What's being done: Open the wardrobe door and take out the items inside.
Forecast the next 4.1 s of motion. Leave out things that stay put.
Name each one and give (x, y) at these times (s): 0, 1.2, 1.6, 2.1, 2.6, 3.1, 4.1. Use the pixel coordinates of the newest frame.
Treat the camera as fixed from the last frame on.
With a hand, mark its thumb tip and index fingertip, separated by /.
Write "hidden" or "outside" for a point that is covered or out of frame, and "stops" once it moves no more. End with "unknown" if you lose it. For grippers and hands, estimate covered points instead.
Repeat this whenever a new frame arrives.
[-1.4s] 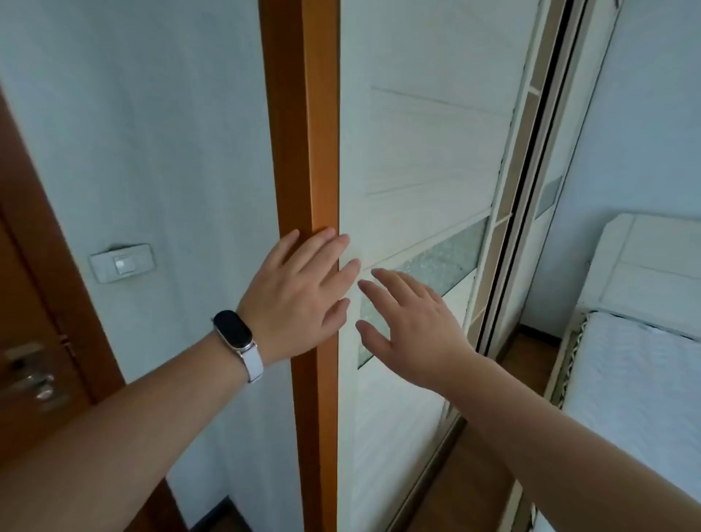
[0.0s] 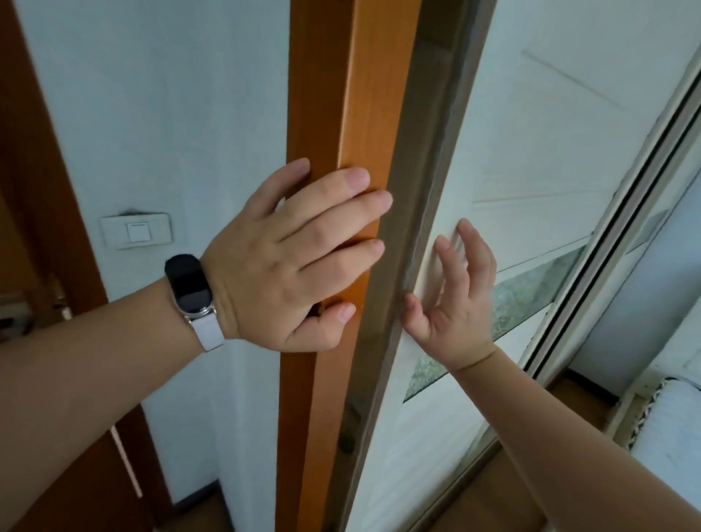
white sliding wardrobe door: (520, 225) (557, 214) (570, 217) (586, 219) (597, 216) (602, 221) (469, 427)
left hand: (361, 281)/(380, 219) (502, 225)/(502, 167) (541, 217)/(542, 169) (580, 213)/(600, 167) (590, 212)/(599, 173) (597, 220)/(605, 176) (479, 281)/(474, 267)
right hand: (407, 283)/(439, 230) (461, 284)/(496, 242) (505, 267)/(533, 232) (541, 253)/(570, 218) (563, 244)/(581, 221) (576, 243)/(597, 221) (515, 287)/(518, 268)

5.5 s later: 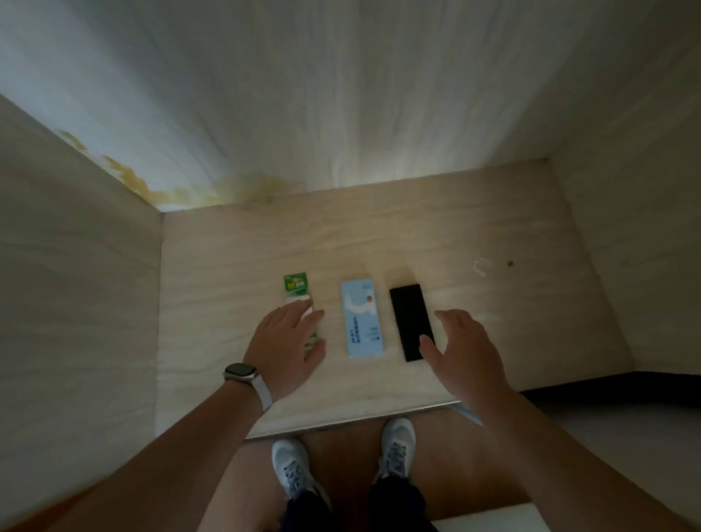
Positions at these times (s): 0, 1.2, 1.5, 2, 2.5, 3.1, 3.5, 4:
green battery pack: (298, 298) (298, 298) (298, 298) (298, 298) (301, 314) (302, 317) (302, 318) (299, 312)
light blue cardboard box: (361, 318) (351, 337) (350, 336) (374, 300) (372, 303) (344, 299) stops
black screwdriver case sleeve: (412, 321) (364, 309) (362, 317) (358, 318) (356, 320) (328, 318) stops
left hand: (321, 340)/(316, 322) (357, 345)/(346, 306) (360, 356)/(349, 312) (373, 352)/(344, 307) (316, 331)/(302, 323) (290, 319)/(290, 331) (298, 323)/(291, 325) (300, 317)/(299, 320)
right hand: (424, 333)/(436, 309) (351, 332)/(378, 313) (363, 323)/(374, 315) (359, 321)/(367, 312) (356, 322)/(369, 311) (328, 319)/(341, 309) stops

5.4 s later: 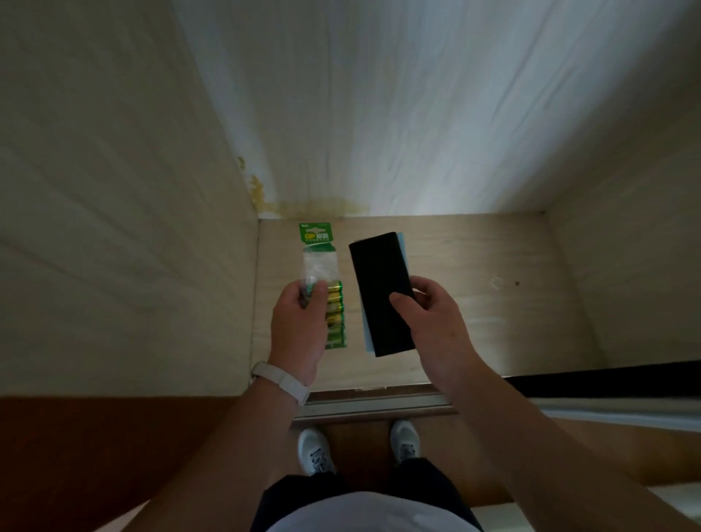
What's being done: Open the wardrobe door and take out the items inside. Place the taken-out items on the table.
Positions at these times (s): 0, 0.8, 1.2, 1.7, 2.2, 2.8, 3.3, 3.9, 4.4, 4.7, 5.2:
green battery pack: (323, 283) (304, 476) outside outside hidden hidden hidden hidden hidden hidden hidden
light blue cardboard box: (404, 263) (376, 451) outside outside hidden hidden hidden hidden hidden hidden hidden
black screwdriver case sleeve: (384, 293) (365, 393) outside outside hidden hidden hidden hidden hidden hidden hidden
left hand: (320, 281)/(326, 291) (301, 480)/(306, 470) outside outside unknown
right hand: (391, 296)/(396, 282) (379, 392)/(361, 361) outside outside unknown

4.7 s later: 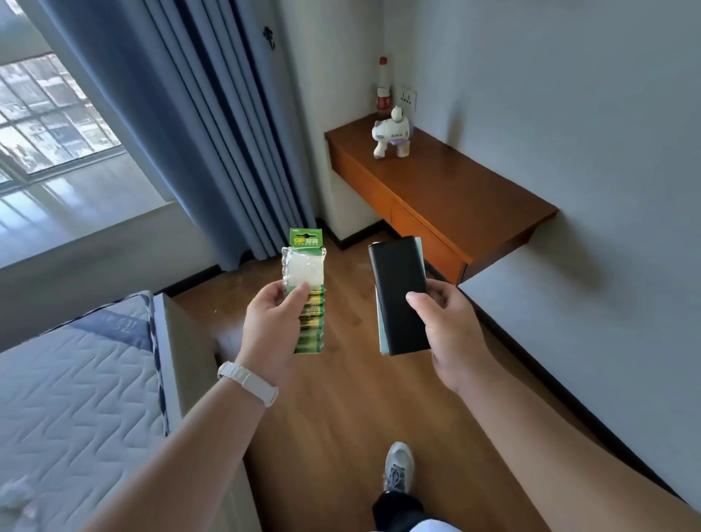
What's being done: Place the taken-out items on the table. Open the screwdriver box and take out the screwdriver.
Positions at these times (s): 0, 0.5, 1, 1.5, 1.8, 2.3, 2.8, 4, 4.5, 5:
green battery pack: (306, 289) (341, 178) (363, 149) (383, 142) (396, 156) (410, 170) (430, 176) (425, 176) (424, 177) (416, 182)
light blue cardboard box: (381, 327) (406, 201) (399, 158) (399, 147) (412, 160) (424, 167) (443, 183) (480, 182) (460, 190) (460, 190)
black screwdriver case sleeve: (401, 295) (423, 186) (419, 153) (418, 148) (429, 163) (437, 170) (458, 188) (466, 193) (442, 180) (442, 179)
left hand: (306, 282)/(307, 285) (341, 167)/(335, 170) (362, 138)/(360, 142) (382, 130)/(380, 132) (397, 146)/(394, 147) (412, 160)/(409, 162) (431, 167)/(430, 167) (424, 170)/(421, 170) (417, 173)/(419, 170) (417, 160)/(421, 160)
right hand: (410, 293)/(414, 281) (429, 180)/(435, 178) (422, 145)/(430, 147) (422, 142)/(429, 145) (432, 160)/(439, 162) (440, 168)/(446, 172) (462, 186)/(469, 191) (451, 196)/(476, 197) (429, 182)/(451, 184) (428, 180)/(451, 185)

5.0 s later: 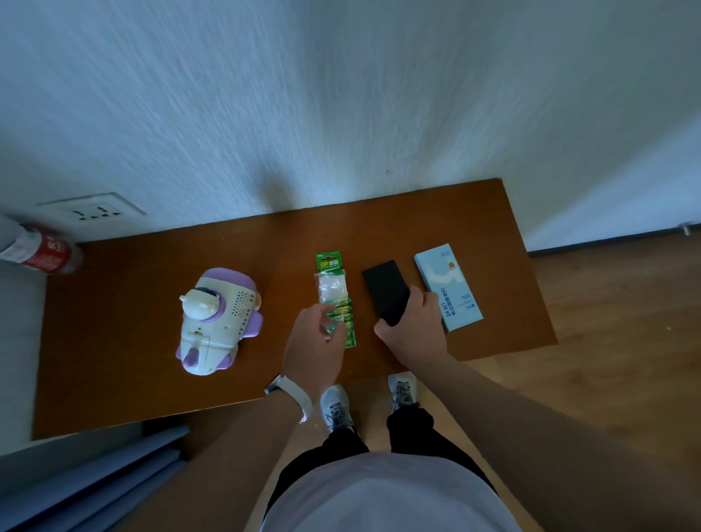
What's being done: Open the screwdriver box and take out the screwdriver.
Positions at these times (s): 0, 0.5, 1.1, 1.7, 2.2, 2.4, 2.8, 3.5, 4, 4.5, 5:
black screwdriver case sleeve: (389, 293) (374, 289) (318, 296) (313, 321) (343, 319) (384, 309) (458, 312) (445, 318) (366, 300) stops
black screwdriver bit tray: hidden hidden hidden (292, 230) (315, 220) (354, 197) (416, 182) (379, 178) (311, 171) (307, 185) (304, 183)
left hand: (339, 320)/(335, 308) (371, 275)/(379, 279) (315, 269)/(331, 262) (287, 244)/(317, 264) (319, 249)/(333, 241) (360, 231)/(370, 214) (419, 214)/(433, 196) (326, 175)/(413, 169) (257, 155)/(343, 149) (257, 169)/(343, 168) (256, 171)/(345, 165)
right hand: (379, 317)/(409, 286) (357, 319)/(393, 273) (329, 299)/(329, 299) (324, 299)/(324, 309) (347, 300)/(345, 285) (375, 259)/(374, 263) (441, 263)/(433, 248) (444, 269)/(400, 251) (392, 325)/(375, 322) (398, 329)/(376, 324) (391, 323)/(372, 323)

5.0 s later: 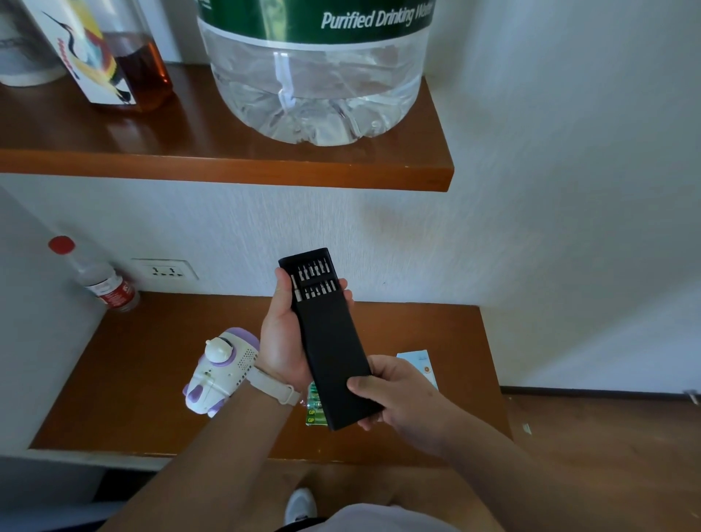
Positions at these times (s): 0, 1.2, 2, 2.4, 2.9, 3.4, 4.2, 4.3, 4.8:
black screwdriver case sleeve: (335, 360) (355, 367) (362, 385) (384, 394) (377, 395) (370, 388) (385, 432) (385, 432) hidden
black screwdriver bit tray: (311, 277) (307, 276) (279, 273) (304, 342) (310, 388) (322, 380) (363, 361) (371, 365) (388, 374)
left hand: (286, 266)/(337, 272) (319, 282)/(335, 277) (278, 264)/(289, 256) (307, 333)/(313, 326) (314, 383)/(317, 379) (327, 375)/(332, 370) (371, 357)/(383, 348) (377, 363)/(390, 353) (392, 374)/(402, 359)
right hand: (344, 374)/(335, 379) (345, 345)/(336, 349) (356, 371)/(346, 367) (375, 384)/(373, 388) (373, 390)/(377, 396) (367, 390)/(385, 389) (369, 352)/(371, 343) (378, 357)/(379, 346) (397, 368)/(395, 353)

